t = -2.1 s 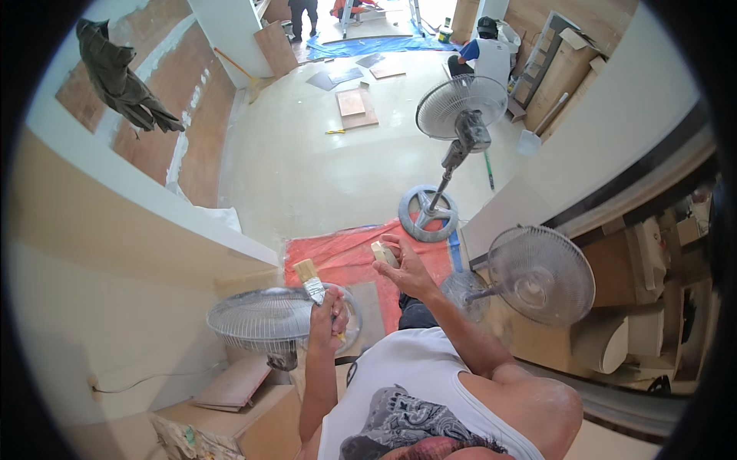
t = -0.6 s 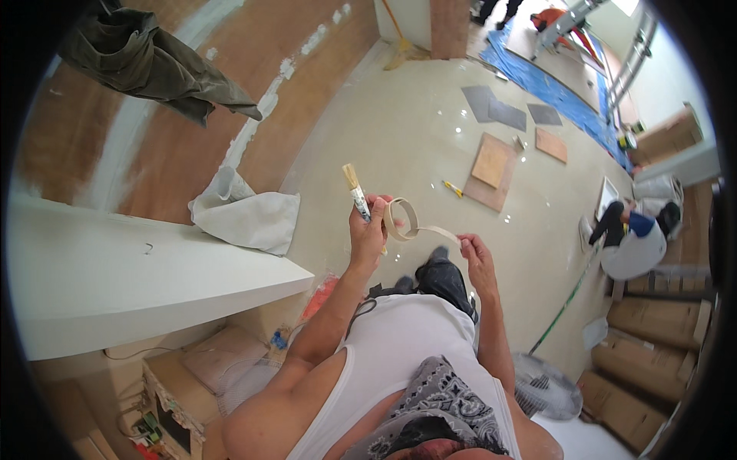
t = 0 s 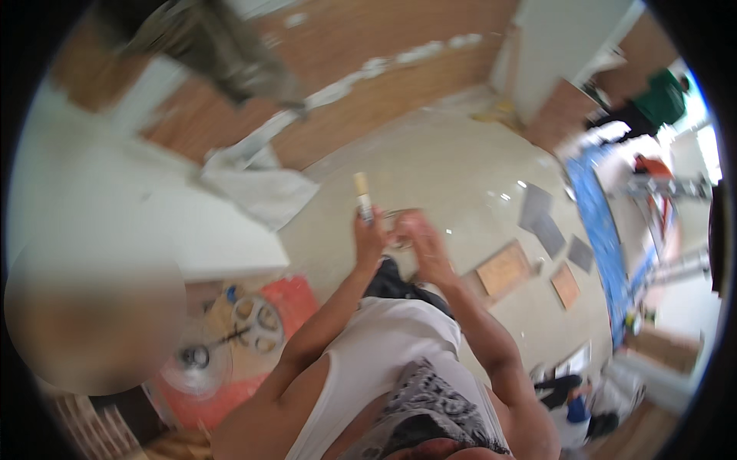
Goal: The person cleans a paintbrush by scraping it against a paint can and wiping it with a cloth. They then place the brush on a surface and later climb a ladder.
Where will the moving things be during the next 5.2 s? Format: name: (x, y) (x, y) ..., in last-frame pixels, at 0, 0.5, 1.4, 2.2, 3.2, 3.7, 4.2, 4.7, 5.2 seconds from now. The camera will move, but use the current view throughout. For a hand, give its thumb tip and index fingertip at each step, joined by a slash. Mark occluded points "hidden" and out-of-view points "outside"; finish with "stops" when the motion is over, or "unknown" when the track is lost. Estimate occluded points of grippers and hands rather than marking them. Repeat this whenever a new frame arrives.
paintbrush with pale bristles: (364, 202) (387, 160) (558, 91) (617, 108) (648, 118) (655, 116) (653, 107) stops
roll of masking tape: (397, 228) (405, 187) (565, 102) (613, 116) (645, 131) (654, 136) (664, 144) (666, 136) (663, 138)
left hand: (382, 208)/(380, 214) (395, 161)/(391, 165) (561, 98)/(556, 97) (621, 115)/(617, 114) (648, 119)/(648, 117) (657, 117)/(654, 117) (655, 111)/(655, 109) stops
right hand: (409, 225)/(397, 231) (609, 168)/(594, 163) (563, 104)/(571, 102) (619, 119)/(616, 122) (647, 125)/(645, 126) (656, 134)/(654, 135) (670, 144)/(668, 143) (670, 132)/(667, 133) (666, 134)/(664, 136)

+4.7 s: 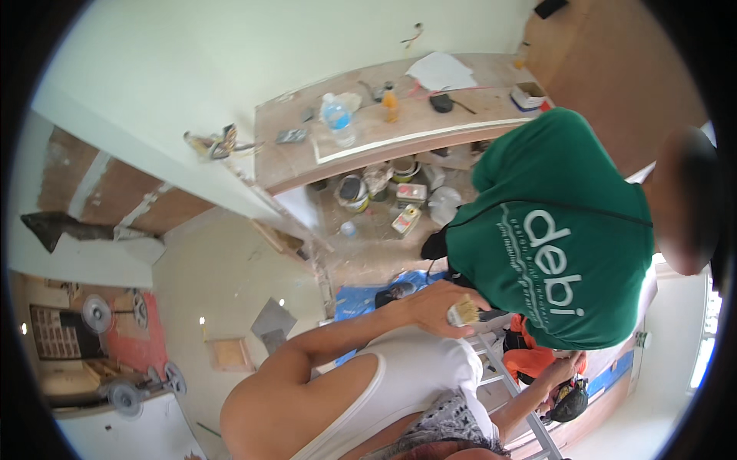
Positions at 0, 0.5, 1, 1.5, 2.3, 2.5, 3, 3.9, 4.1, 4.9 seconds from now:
paintbrush with pale bristles: (458, 314) (453, 309) (354, 207) (307, 156) (259, 152) (266, 151) (385, 197) (415, 184) (423, 184) (455, 207)
roll of masking tape: (563, 352) (548, 353) (521, 347) hidden hidden hidden (419, 224) (429, 206) (437, 210) (479, 238)
left hand: (466, 332)/(487, 309) (464, 311)/(470, 300) (369, 207)/(375, 209) (308, 159)/(302, 159) (261, 158)/(256, 156) (269, 153)/(261, 151) (395, 201)/(396, 204) (410, 186)/(415, 194) (418, 190)/(425, 195) (445, 214)/(458, 215)
right hand: (581, 350)/(580, 343) (566, 347)/(560, 347) (538, 341)/(527, 343) (467, 343)/(466, 345) (440, 316)/(435, 320) (435, 316)/(430, 321) (408, 219)/(415, 221) (422, 215)/(423, 201) (426, 222)/(429, 206) (453, 230)/(460, 225)

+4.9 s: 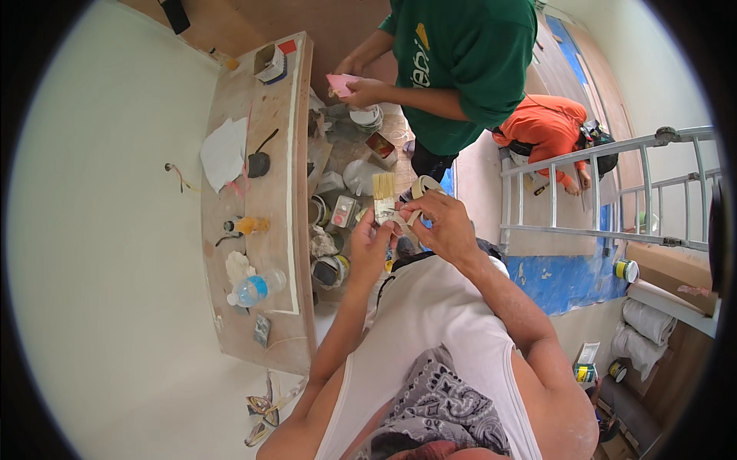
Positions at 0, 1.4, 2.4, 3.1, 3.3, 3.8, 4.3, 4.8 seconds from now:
paintbrush with pale bristles: (385, 207) (395, 205) (398, 206) (398, 201) (399, 200) (400, 197) (400, 199) (403, 203)
roll of masking tape: (427, 191) (435, 179) (435, 177) (443, 179) (446, 178) (445, 177) (444, 181) (443, 189)
left hand: (391, 221)/(395, 204) (388, 217)/(404, 203) (396, 210)/(403, 198) (397, 209)/(403, 192) (397, 207)/(403, 190) (398, 206)/(403, 188) (397, 208)/(402, 190) (410, 218)/(407, 197)
right hand: (413, 219)/(409, 210) (414, 208)/(417, 204) (421, 212)/(420, 203) (425, 214)/(423, 205) (425, 211)/(424, 202) (427, 214)/(425, 204) (427, 216)/(424, 209) (429, 227)/(425, 216)

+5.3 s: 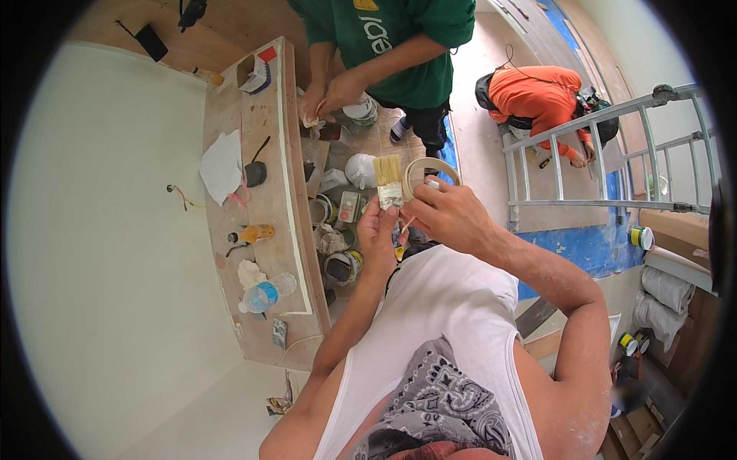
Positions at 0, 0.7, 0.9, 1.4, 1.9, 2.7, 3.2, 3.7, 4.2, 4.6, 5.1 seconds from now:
paintbrush with pale bristles: (390, 193) (386, 190) (382, 192) (384, 194) (409, 183) (414, 190) (409, 189) (359, 208) (361, 214) (423, 197) (398, 288)
roll of masking tape: (432, 179) (432, 177) (432, 176) (417, 209) (435, 214) (441, 220) (449, 188) (390, 188) (405, 213) (461, 205) (442, 211)
left hand: (393, 207)/(395, 191) (394, 203)/(390, 183) (394, 202)/(383, 181) (395, 205)/(378, 179) (412, 207)/(395, 173) (413, 211)/(399, 177) (416, 215)/(392, 184) (372, 226)/(349, 205) (372, 232)/(357, 213) (433, 212)/(411, 198) (402, 300)/(393, 281)
right hand: (418, 222)/(419, 210) (414, 219)/(418, 208) (413, 215)/(414, 205) (407, 208)/(405, 202) (424, 200)/(425, 204) (430, 207)/(433, 206) (435, 201)/(434, 197) (391, 215)/(381, 213) (389, 223)/(388, 216) (442, 203)/(446, 205) (450, 221)/(431, 208)

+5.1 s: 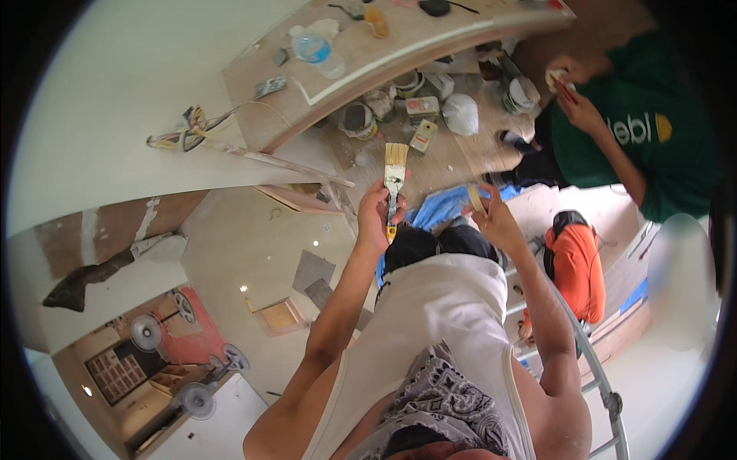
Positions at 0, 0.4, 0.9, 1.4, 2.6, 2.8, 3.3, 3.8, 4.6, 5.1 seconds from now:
paintbrush with pale bristles: (394, 181) (363, 165) (346, 152) (346, 129) (337, 130) (334, 132) (342, 128) (343, 127) (354, 133) (437, 179)
roll of masking tape: (477, 200) (428, 194) (405, 186) stops
black-handled screwdriver: hidden hidden hidden hidden (398, 114) (395, 110) (387, 119) (378, 128) (382, 132) (448, 170)
left hand: (385, 190)/(398, 173) (355, 170)/(365, 162) (343, 154)/(348, 148) (343, 130)/(344, 125) (335, 132)/(337, 126) (331, 135)/(333, 129) (345, 130)/(344, 125) (349, 131)/(347, 125) (360, 136)/(359, 132) (434, 183)/(431, 179)
right hand: (473, 211)/(478, 188) (424, 202)/(422, 198) (378, 141)/(380, 140) (355, 109)/(351, 109) (398, 112)/(396, 110) (394, 114)/(394, 112) (391, 120)/(391, 119) (382, 130)/(381, 125) (389, 134)/(388, 128) (450, 171)/(451, 169)

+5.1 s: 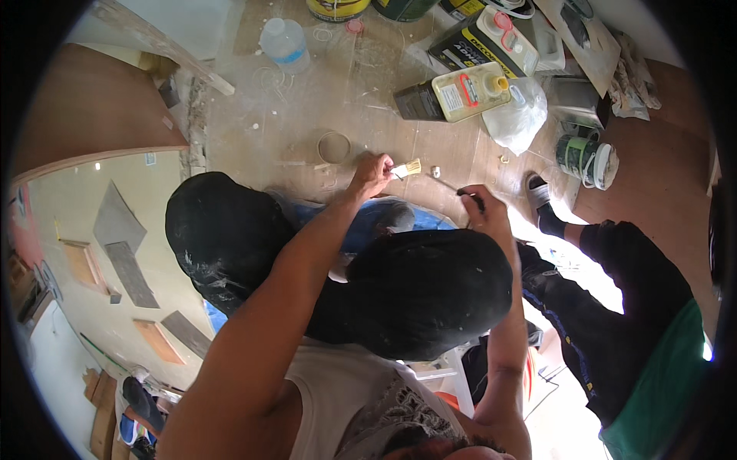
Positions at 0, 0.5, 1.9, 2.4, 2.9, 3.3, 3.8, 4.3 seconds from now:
black-handled screwdriver: (459, 192) (419, 180) (419, 179) (418, 180) (417, 181) (423, 183) (414, 179) (417, 181)
left hand: (388, 174)/(386, 164) (398, 174)/(401, 166) (406, 175)/(408, 173) (407, 178)/(407, 174) (405, 177)/(408, 173) (406, 178)/(410, 175) (399, 178)/(397, 171) (404, 180)/(402, 172)
right hand: (465, 199)/(466, 195) (425, 188)/(431, 182) (431, 188)/(430, 182) (429, 189)/(430, 183) (421, 192)/(430, 188) (422, 185)/(431, 189) (423, 191)/(425, 187) (427, 189)/(425, 179)

